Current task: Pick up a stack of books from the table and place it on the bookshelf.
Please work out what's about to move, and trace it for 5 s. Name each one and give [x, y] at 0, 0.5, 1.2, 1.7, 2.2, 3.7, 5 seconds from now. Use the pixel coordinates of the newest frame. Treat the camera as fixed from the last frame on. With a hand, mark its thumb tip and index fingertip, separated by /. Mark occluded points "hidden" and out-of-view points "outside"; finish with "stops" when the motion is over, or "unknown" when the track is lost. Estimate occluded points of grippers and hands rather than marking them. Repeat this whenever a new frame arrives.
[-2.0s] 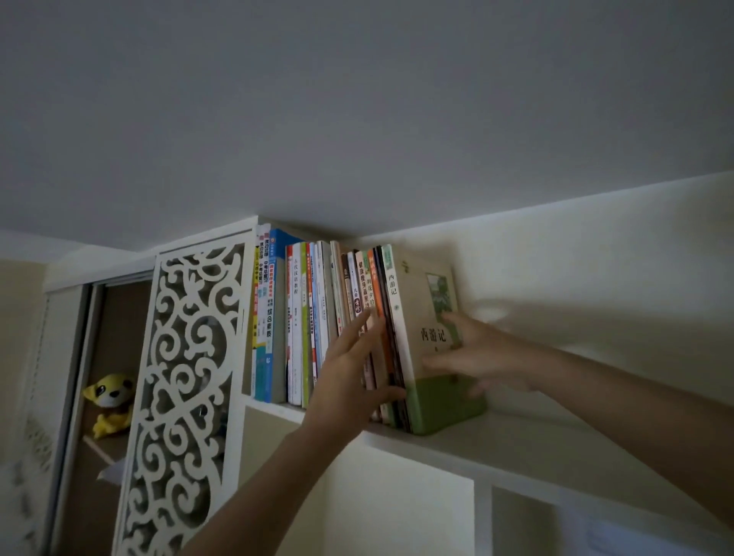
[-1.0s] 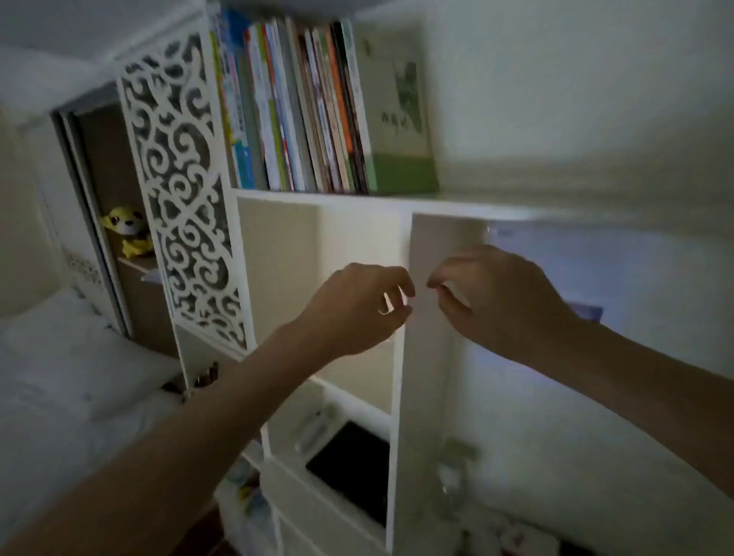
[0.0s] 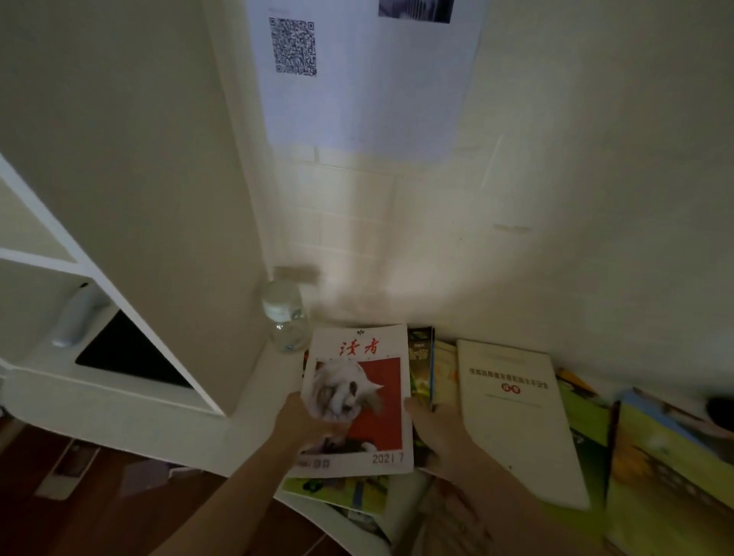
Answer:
red and white horse magazine: [356, 399] [392, 402] [472, 420] [436, 409] [461, 426] stops
stack of books with green insect cover: [422, 378] [473, 393] [549, 418] [564, 455] [695, 553] outside outside
left hand: [352, 431]/[325, 418] [356, 408]/[337, 377] [428, 403]/[423, 395] [406, 403]/[403, 379] [567, 454]/[561, 421] outside outside
right hand: [397, 400]/[398, 414] [468, 422]/[462, 414] [547, 430]/[551, 460] [617, 469]/[604, 461] outside outside outside

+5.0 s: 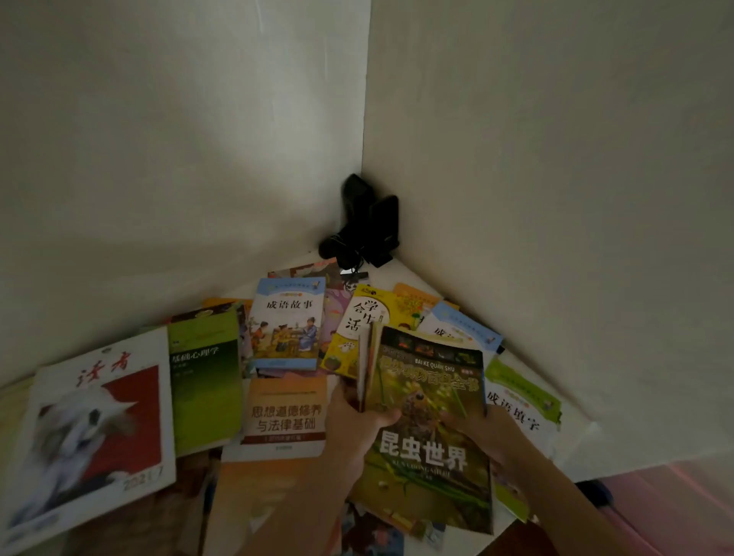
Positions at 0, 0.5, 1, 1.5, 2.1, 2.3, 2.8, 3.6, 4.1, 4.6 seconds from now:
stack of books with green insect cover: [427, 424] [325, 366] [324, 373] [270, 366] [89, 417] [74, 425] outside hidden hidden hidden
left hand: [404, 405]/[371, 380] [280, 399]/[246, 335] [284, 416]/[254, 356] [245, 394]/[219, 353] [64, 428]/[73, 428] [42, 436]/[54, 428] outside unknown
right hand: [436, 420]/[449, 421] [337, 393]/[360, 342] [327, 409]/[346, 364] [284, 370]/[301, 334] [78, 396]/[107, 394] [85, 411]/[111, 409] outside unknown

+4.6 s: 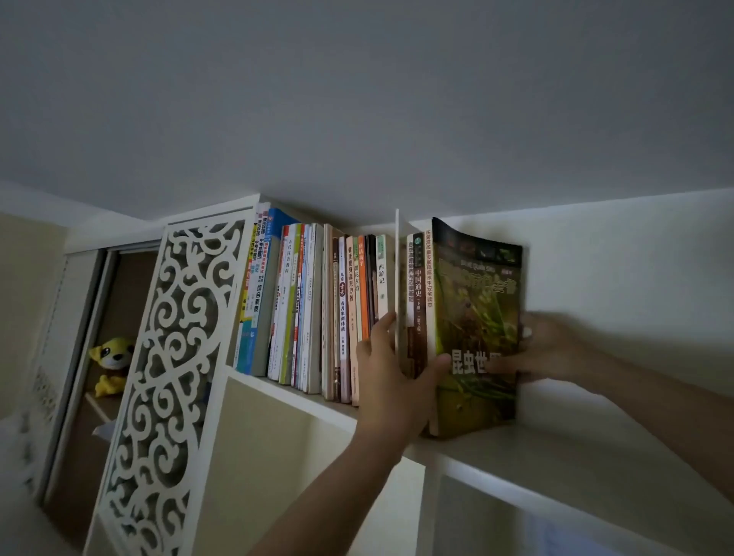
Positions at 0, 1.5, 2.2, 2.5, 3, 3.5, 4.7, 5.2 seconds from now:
stack of books with green insect cover: [461, 330] [432, 329] stops
left hand: [453, 355]/[399, 308] [467, 469]/[470, 430] unknown
right hand: [483, 371]/[489, 337] [504, 482]/[480, 445] unknown

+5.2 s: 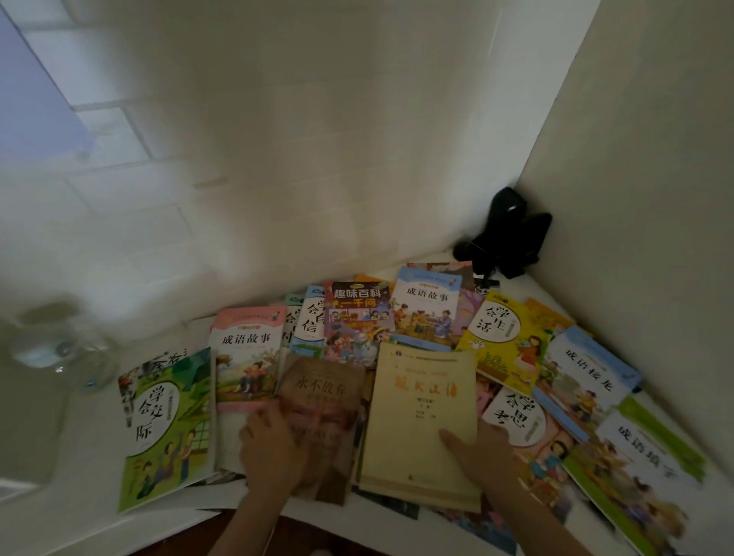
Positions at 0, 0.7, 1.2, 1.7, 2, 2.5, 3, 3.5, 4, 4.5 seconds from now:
stack of books with yellow and brown covers: [421, 422] [420, 405] [428, 422] [454, 388] [434, 370] [432, 357] [170, 264] hidden hidden hidden
left hand: [307, 432]/[276, 406] [385, 370]/[381, 368] [407, 416]/[379, 399] [423, 390]/[404, 354] [396, 380]/[380, 340] [399, 384]/[383, 342] [128, 315]/[58, 261] unknown
right hand: [438, 424]/[457, 427] [473, 421]/[464, 429] [444, 425]/[455, 422] [458, 407]/[472, 390] [440, 395]/[469, 366] [436, 394]/[456, 369] [226, 303]/[280, 237] unknown

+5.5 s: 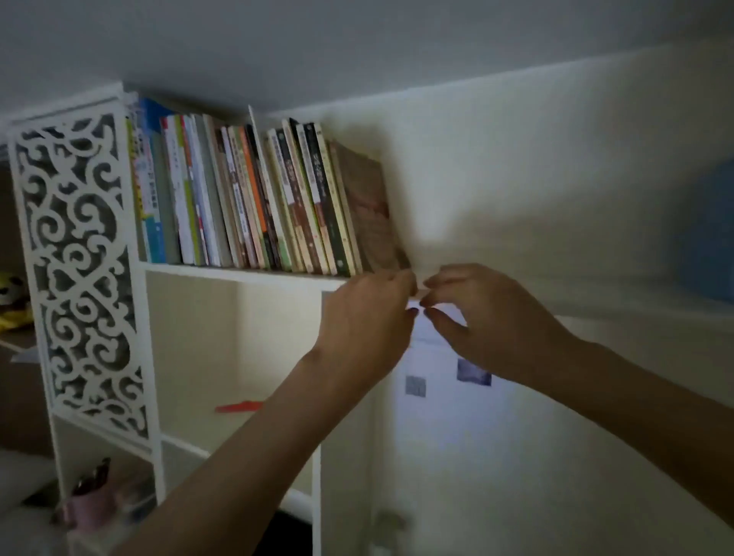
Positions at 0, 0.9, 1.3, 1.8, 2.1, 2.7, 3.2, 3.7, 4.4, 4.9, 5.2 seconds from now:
left hand: [418, 302]/[415, 284] outside outside outside outside outside unknown

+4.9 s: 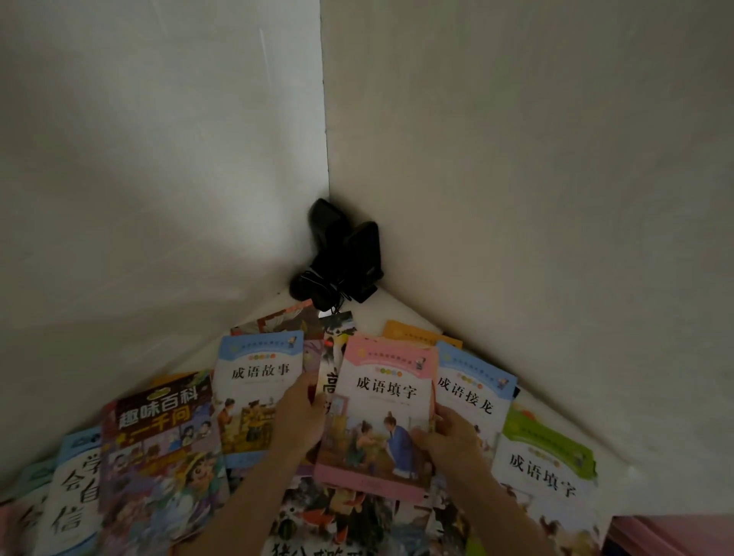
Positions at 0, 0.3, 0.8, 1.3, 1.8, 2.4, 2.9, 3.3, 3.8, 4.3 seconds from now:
stack of books with pink cover: [378, 415] [379, 492] outside [375, 420] [377, 386] [452, 421] [534, 509] [560, 527] [410, 389] [417, 396]
white picture book with black calligraphy: [330, 384] [319, 446] outside [298, 533] stops
left hand: [323, 386]/[319, 379] [321, 456]/[317, 427] outside/[220, 546] [337, 404]/[322, 391] [358, 369]/[343, 350] [441, 401]/[426, 386] [525, 491]/[473, 439] [552, 522]/[507, 454] [404, 385]/[376, 351] [403, 404]/[384, 359]
right hand: [411, 429]/[410, 415] [411, 512]/[416, 454] outside/[376, 552] [404, 427]/[403, 430] [404, 412]/[398, 401] [477, 436]/[488, 439] [568, 541]/[566, 526] outside/[594, 545] [433, 407]/[451, 380] [422, 411]/[437, 398]

